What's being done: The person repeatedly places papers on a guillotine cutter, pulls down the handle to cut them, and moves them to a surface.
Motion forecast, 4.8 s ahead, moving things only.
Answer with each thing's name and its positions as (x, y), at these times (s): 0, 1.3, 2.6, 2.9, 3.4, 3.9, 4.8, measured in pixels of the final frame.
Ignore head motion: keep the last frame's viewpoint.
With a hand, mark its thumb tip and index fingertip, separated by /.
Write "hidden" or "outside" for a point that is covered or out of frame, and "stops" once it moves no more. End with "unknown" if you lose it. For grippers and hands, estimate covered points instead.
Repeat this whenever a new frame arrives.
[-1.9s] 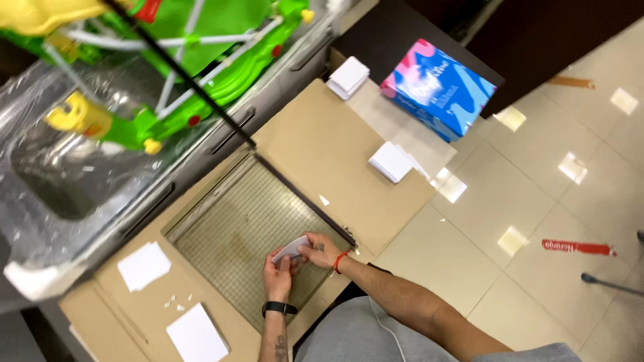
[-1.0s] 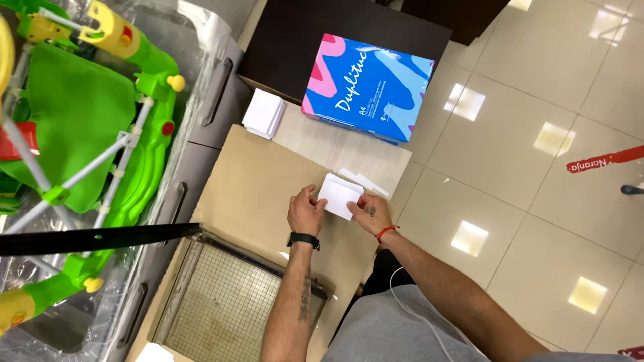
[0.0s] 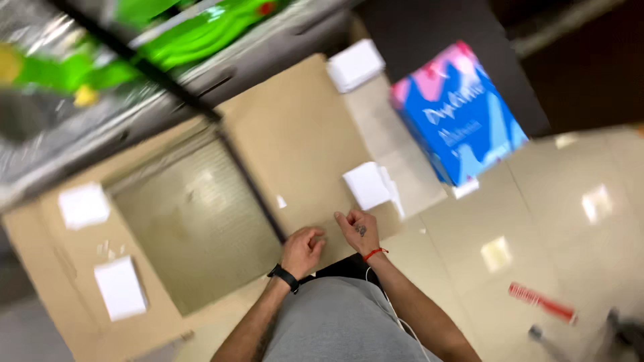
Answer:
left hand: (323, 239)/(323, 231) (166, 324)/(165, 319) (141, 313)/(139, 308) (139, 309)/(132, 308) (132, 304)/(124, 308) (127, 306)/(121, 307) (124, 310)/(118, 309)
right hand: (337, 213)/(346, 228) (141, 313)/(134, 299) (146, 294)/(138, 289) (140, 299)/(129, 286) (140, 301)/(127, 286) (140, 308)/(127, 286) (136, 308)/(127, 287)

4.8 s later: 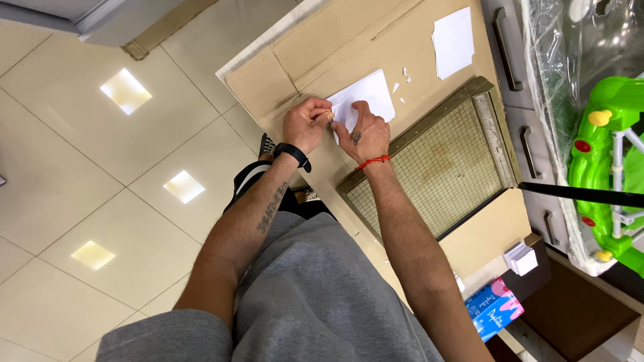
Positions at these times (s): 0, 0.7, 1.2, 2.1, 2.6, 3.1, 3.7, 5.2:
bunch of white rectangular paper sheets: (361, 103) (361, 102) (359, 103) (357, 102) (357, 102) (358, 100) (356, 102) (392, 190)
left hand: (333, 114)/(332, 105) (332, 114)/(333, 102) (329, 122)/(328, 97) (340, 125)/(326, 96) (341, 125)/(333, 97) (344, 127)/(337, 101) (338, 125)/(335, 100) (387, 184)/(393, 182)
right hand: (333, 125)/(354, 108) (348, 122)/(357, 105) (351, 120)/(365, 101) (344, 115)/(366, 102) (345, 117)/(366, 102) (347, 117)/(366, 103) (347, 118)/(364, 103) (404, 206)/(407, 201)

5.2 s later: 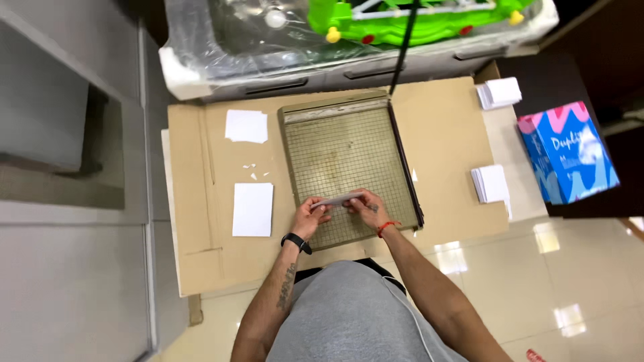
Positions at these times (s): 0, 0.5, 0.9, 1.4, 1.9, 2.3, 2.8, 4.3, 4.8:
bunch of white rectangular paper sheets: (337, 200) (345, 201) (360, 192) (395, 178) (394, 128) (394, 128) (396, 128) (395, 127) (397, 122)
left hand: (324, 204)/(326, 198) (326, 205)/(325, 208) (347, 200)/(345, 206) (387, 182)/(375, 187) (386, 139)/(377, 125) (389, 138)/(378, 124) (389, 139)/(379, 124) (389, 138)/(385, 122) (391, 134)/(388, 116)
right hand: (350, 198)/(347, 194) (363, 200)/(363, 200) (393, 186)/(394, 181) (413, 177)/(412, 179) (408, 131)/(409, 134) (405, 131)/(405, 133) (403, 128)/(404, 130) (439, 147)/(438, 152) (485, 23)/(484, 29)

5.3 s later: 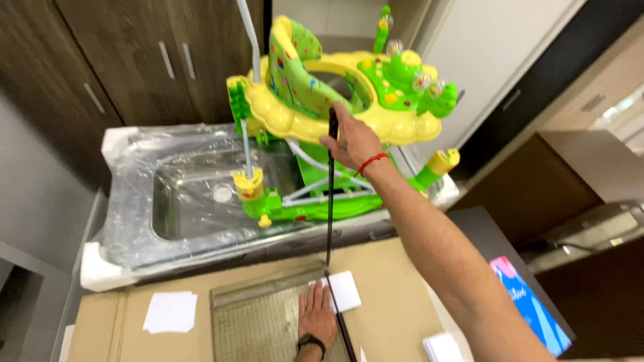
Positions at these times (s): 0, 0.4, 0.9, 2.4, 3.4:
black guillotine cutter blade handle: (331, 186) (356, 269) (359, 346) (342, 199) (325, 182)
right hand: (323, 139)/(330, 107) (364, 275)/(384, 272) outside (357, 161)/(356, 130) (352, 247)/(352, 244)

